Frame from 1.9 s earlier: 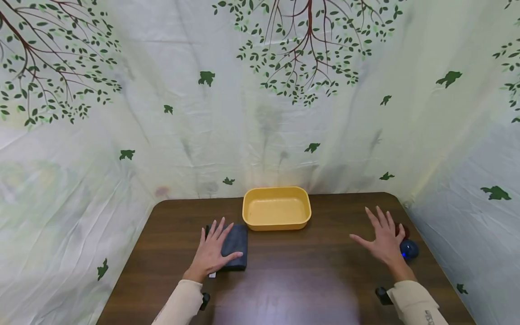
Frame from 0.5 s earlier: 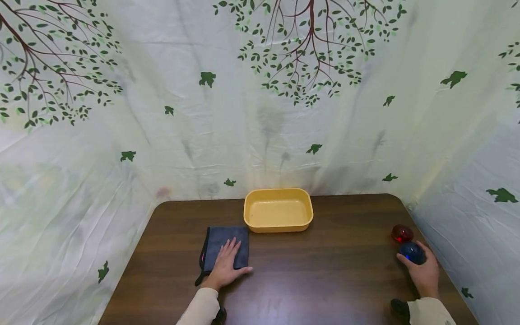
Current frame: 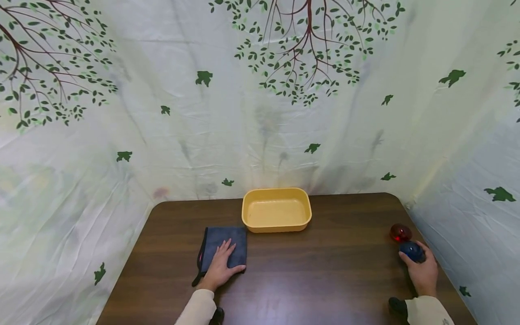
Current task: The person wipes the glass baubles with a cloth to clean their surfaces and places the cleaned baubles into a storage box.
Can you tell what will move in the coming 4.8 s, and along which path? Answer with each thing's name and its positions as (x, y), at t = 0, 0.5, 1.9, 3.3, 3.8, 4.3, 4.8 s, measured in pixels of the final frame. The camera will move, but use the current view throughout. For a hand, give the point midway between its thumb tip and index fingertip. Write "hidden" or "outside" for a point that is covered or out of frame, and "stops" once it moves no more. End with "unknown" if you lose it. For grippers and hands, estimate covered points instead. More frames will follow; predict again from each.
dark gray cloth: (224, 248) (224, 248) (224, 244) (224, 237) (228, 238) (238, 236) (246, 233)
blue glass bauble: (412, 252) (413, 252) (407, 255) (350, 244) (321, 238) (298, 234) (277, 231)
left hand: (233, 254) (232, 255) (226, 249) (214, 236) (219, 237) (227, 235) (235, 233)
right hand: (404, 246) (406, 247) (400, 251) (341, 241) (311, 237) (289, 233) (268, 230)

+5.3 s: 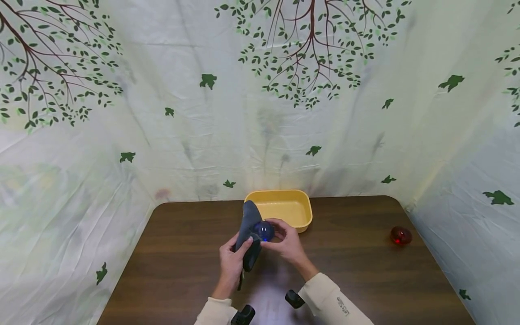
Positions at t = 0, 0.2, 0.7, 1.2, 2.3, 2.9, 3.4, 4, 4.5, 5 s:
dark gray cloth: (249, 233) (251, 233) (252, 237) (253, 239) (254, 238) (252, 238) (254, 239) (254, 238) (254, 239) (257, 242)
blue glass bauble: (264, 231) (262, 232) (260, 236) (261, 238) (262, 239) (262, 241) stops

